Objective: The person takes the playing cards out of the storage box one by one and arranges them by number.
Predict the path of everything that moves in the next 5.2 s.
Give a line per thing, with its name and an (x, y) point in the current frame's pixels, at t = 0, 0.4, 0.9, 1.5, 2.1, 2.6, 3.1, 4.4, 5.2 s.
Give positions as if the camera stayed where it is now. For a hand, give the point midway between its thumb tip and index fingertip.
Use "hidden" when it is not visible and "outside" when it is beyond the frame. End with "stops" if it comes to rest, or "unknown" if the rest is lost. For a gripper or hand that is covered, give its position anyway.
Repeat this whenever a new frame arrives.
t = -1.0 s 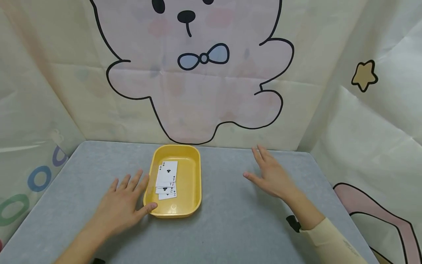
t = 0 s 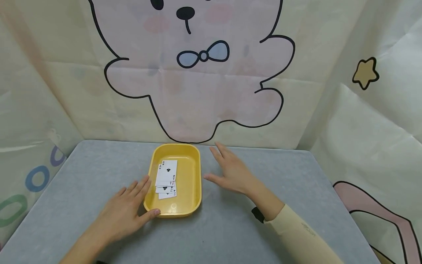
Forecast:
right hand: (210, 162) (195, 160) (182, 160) (165, 159) (160, 161) (166, 170) (167, 172) (167, 173) (165, 166)

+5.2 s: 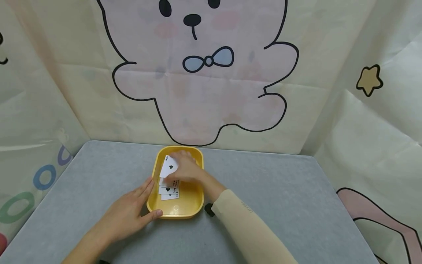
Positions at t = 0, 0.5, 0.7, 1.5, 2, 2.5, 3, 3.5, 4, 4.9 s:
ace of clubs playing card: (171, 166) (177, 163) (181, 161) (207, 157) (216, 157) (216, 164) (215, 166) stops
right hand: (168, 167) (174, 163) (178, 163) (205, 157) (215, 158) (216, 165) (215, 167) (215, 167) (216, 154) (183, 162)

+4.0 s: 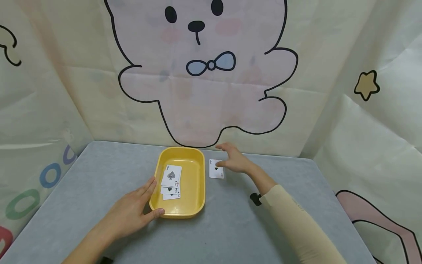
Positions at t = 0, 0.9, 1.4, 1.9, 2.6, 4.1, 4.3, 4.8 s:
right hand: (218, 155) (185, 162) (173, 165) (168, 170) (171, 178) (169, 176) (169, 175) (174, 171)

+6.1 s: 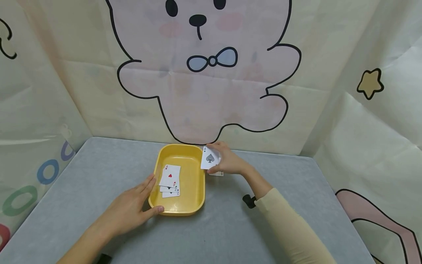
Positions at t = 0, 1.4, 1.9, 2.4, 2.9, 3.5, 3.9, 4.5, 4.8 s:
ace of spades playing card: (210, 158) (231, 166) stops
right hand: (209, 159) (232, 167) (233, 168) (233, 169) (235, 164) (237, 157) (230, 157) (212, 158) (201, 160)

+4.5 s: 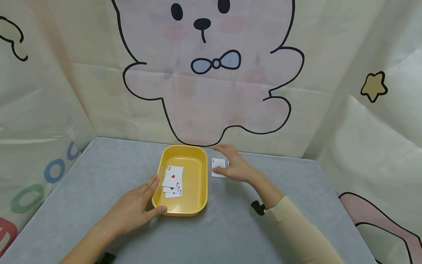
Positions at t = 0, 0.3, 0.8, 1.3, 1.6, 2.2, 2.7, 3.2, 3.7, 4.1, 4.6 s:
right hand: (215, 159) (204, 161) (189, 163) (177, 164) (173, 166) (172, 172) (172, 177) (173, 178) (173, 178) (172, 176) (172, 174)

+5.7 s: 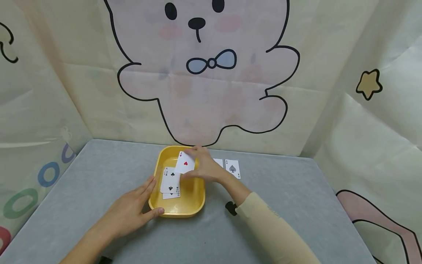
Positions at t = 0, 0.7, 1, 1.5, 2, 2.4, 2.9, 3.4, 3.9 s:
ace of hearts playing card: (185, 164) (205, 160) (213, 159) (229, 159) (240, 162) (246, 165) (248, 168) stops
right hand: (184, 164) (204, 161) (212, 160) (229, 159) (241, 162) (247, 165) (250, 169) stops

